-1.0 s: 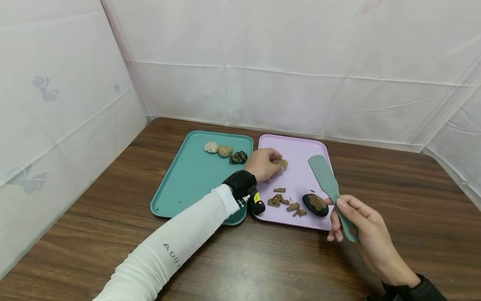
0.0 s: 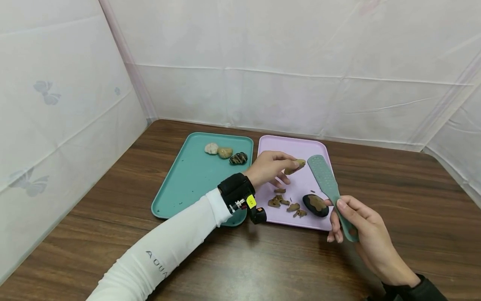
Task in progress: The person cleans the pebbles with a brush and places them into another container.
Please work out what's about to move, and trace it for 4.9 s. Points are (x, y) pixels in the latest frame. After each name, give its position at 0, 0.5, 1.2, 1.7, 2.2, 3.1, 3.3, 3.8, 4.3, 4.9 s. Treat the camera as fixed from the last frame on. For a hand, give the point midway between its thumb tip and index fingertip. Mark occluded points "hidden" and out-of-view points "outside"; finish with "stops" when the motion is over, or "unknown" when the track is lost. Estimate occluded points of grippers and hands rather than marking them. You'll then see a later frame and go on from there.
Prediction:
teal brush: (331, 191) (326, 194) (310, 204) (311, 204) (311, 204) (314, 203) stops
tan oval pebble: (295, 166) (299, 175) (287, 191) (286, 192) (283, 187) (284, 183) stops
left hand: (292, 164) (298, 168) (284, 185) (284, 185) (279, 182) (277, 179) stops
right hand: (326, 205) (321, 209) (308, 220) (306, 218) (305, 217) (309, 215) stops

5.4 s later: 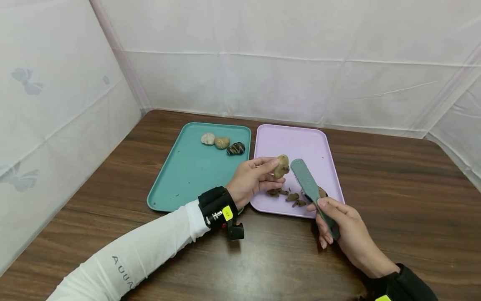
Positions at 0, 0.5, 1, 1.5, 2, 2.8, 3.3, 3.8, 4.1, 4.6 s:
left hand: (274, 164) (272, 162) (272, 162) (273, 162) (274, 164) (276, 166) (278, 165) (278, 167) (281, 168) (283, 172)

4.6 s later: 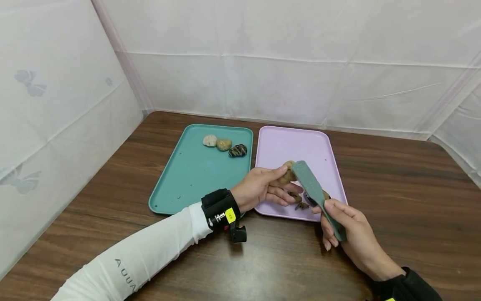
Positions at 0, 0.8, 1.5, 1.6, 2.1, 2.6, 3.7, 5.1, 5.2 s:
tan oval pebble: (287, 172) (288, 167) (279, 167) (277, 171) (284, 178) stops
left hand: (286, 174) (287, 177) (285, 176) (287, 179) (290, 186) (286, 180) stops

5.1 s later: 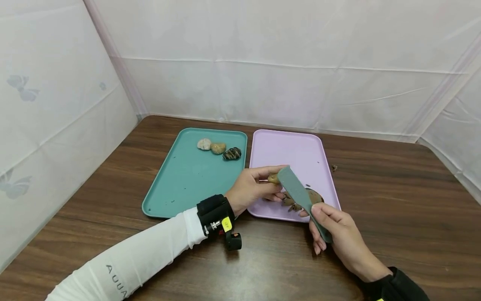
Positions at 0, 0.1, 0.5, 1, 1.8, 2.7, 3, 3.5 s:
teal brush: (303, 199) (309, 195) (317, 193) (330, 187) (362, 176) (375, 178) stops
tan oval pebble: (276, 178) (279, 177) (278, 173) (263, 165) (243, 147) (199, 133) (193, 134) (189, 137)
left hand: (278, 178) (278, 178) (277, 171) (260, 161) (238, 143) (193, 129) (188, 130) (185, 133)
right hand: (305, 211) (305, 210) (310, 205) (324, 199) (352, 185) (366, 183) stops

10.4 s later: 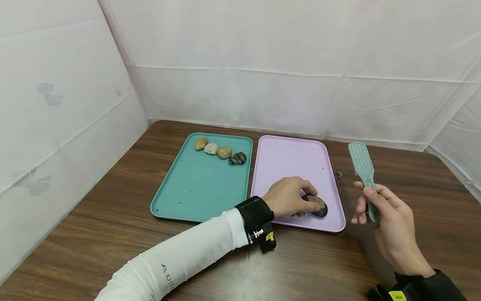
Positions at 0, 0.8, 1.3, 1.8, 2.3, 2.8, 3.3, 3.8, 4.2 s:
teal brush: (366, 176) (359, 177) (358, 178) (355, 180) (342, 184) (328, 191) (329, 193) (323, 195) (320, 195)
large black pebble: (315, 206) (313, 206) (312, 201) (306, 185) (299, 178) (305, 176) (308, 177) (301, 169) (301, 170)
left hand: (312, 202) (311, 208) (309, 206) (306, 187) (303, 175) (298, 170) (301, 169) (295, 162) (296, 163)
right hand: (356, 186) (349, 189) (348, 190) (345, 192) (336, 199) (323, 206) (321, 207) (321, 210) (316, 212)

